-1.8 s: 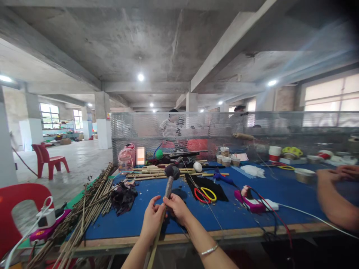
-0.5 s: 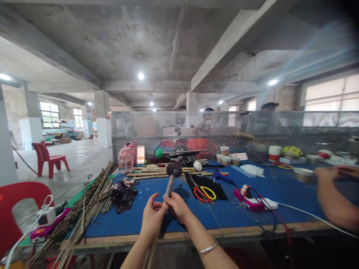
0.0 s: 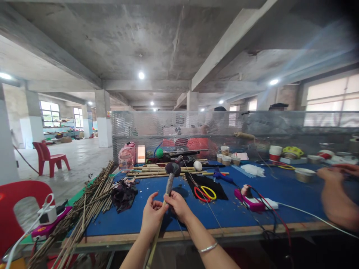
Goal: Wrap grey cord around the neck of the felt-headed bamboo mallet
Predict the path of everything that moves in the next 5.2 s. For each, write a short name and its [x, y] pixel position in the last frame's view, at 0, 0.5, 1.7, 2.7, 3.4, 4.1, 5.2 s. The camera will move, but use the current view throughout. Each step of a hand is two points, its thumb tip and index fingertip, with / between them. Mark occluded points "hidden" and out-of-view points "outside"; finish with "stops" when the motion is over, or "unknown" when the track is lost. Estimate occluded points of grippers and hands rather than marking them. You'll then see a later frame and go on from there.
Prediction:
left hand: [168, 203]/[158, 193] [168, 203]/[158, 193] [169, 202]/[166, 203] [167, 201]/[167, 204] [169, 198]/[165, 201] [166, 198]/[166, 202] [166, 197]/[165, 204]

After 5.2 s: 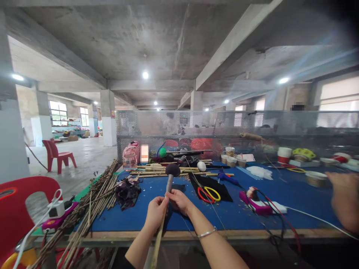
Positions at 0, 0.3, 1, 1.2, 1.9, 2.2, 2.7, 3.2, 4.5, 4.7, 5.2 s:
left hand: [169, 196]/[168, 203] [169, 196]/[168, 201] [171, 200]/[168, 201] [170, 199]/[163, 194] [167, 195]/[162, 192] [170, 200]/[160, 190] [171, 198]/[161, 190] [170, 198]/[161, 190] [168, 196]/[163, 192] [170, 199]/[159, 189] [172, 201]/[162, 190]

